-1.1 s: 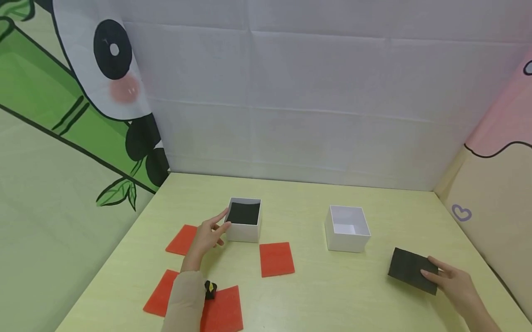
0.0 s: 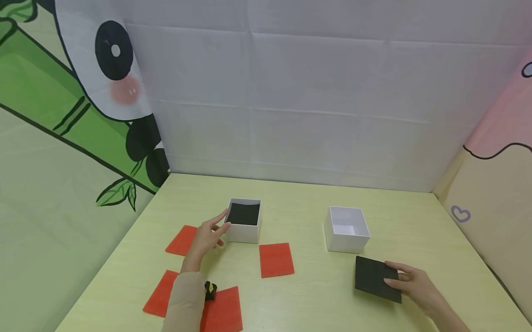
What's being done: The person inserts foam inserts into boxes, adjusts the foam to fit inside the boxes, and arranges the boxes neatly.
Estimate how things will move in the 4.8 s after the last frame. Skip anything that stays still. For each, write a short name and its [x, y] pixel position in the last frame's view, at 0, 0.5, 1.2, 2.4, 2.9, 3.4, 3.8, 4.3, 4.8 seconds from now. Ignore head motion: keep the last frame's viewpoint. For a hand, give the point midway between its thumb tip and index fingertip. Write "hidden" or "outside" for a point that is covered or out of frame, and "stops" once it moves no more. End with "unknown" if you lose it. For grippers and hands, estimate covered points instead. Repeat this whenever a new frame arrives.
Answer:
black foam square: [377, 279] [361, 276] [335, 275] [303, 254] [291, 245] [279, 232] [272, 221] [258, 210] [246, 208]
right hand: [375, 270] [357, 268] [333, 266] [305, 247] [294, 240] [282, 228] [273, 218] [260, 205] [252, 200]

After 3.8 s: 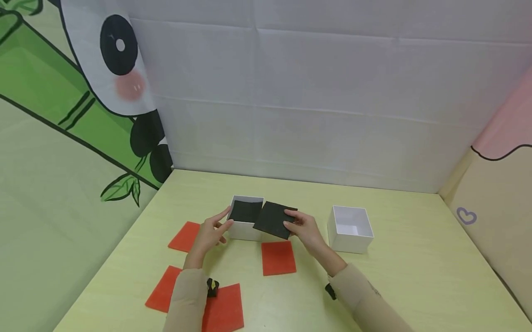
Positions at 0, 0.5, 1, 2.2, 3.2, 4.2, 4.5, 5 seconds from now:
black foam square: [275, 219] [261, 208] [249, 205] [244, 209] stops
right hand: [276, 217] [263, 203] [255, 198] [247, 210] [245, 213] [232, 211] [232, 212] [233, 206]

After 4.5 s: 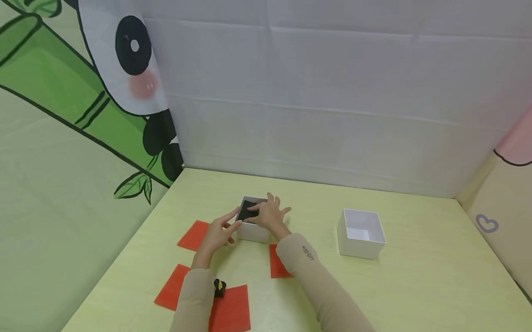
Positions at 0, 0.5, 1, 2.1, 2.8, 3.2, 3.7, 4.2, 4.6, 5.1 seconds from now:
left hand: [234, 214] [234, 213] [234, 213] [229, 216] [237, 226] [237, 231] [239, 238] [239, 239] [241, 242] [252, 247]
right hand: [240, 214] [242, 208] [245, 205] [269, 202] [292, 206] [305, 210] [332, 213] [361, 216] [373, 222] [373, 225]

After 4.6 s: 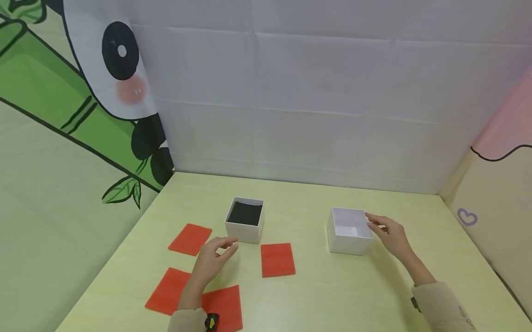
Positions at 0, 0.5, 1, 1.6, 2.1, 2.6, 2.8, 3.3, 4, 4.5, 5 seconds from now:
red foam square: [278, 260] [278, 260] [278, 260] [278, 260] [278, 260] [280, 260] [280, 260] [282, 258] [285, 250] [292, 235] [305, 226]
left hand: [231, 242] [242, 247] [258, 253] [270, 257] [270, 261] [269, 261] [269, 262] [270, 259] [272, 245] [278, 231] [290, 224]

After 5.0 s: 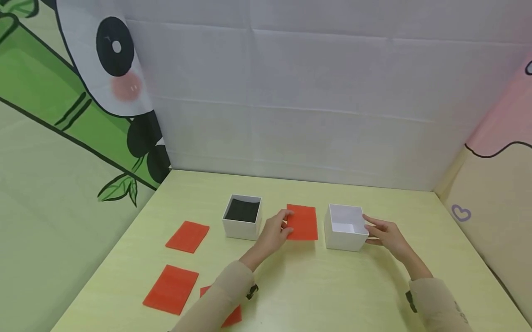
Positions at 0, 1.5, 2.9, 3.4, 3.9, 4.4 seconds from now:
red foam square: [302, 222] [338, 212] [348, 217] stops
left hand: [287, 221] [320, 206] [329, 211] [330, 212] [331, 214] [333, 216]

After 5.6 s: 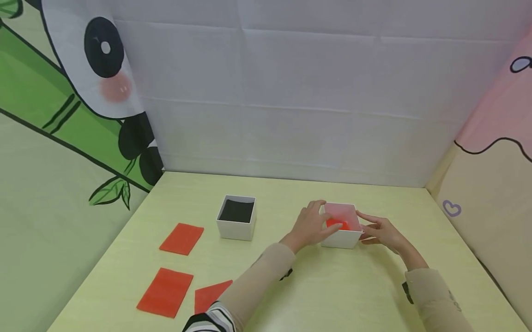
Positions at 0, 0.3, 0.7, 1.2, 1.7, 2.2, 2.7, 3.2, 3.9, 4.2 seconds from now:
left hand: [329, 222] [328, 224] [323, 225] [318, 231] [307, 238] [299, 243] [287, 251] [270, 256] [243, 268] [233, 274]

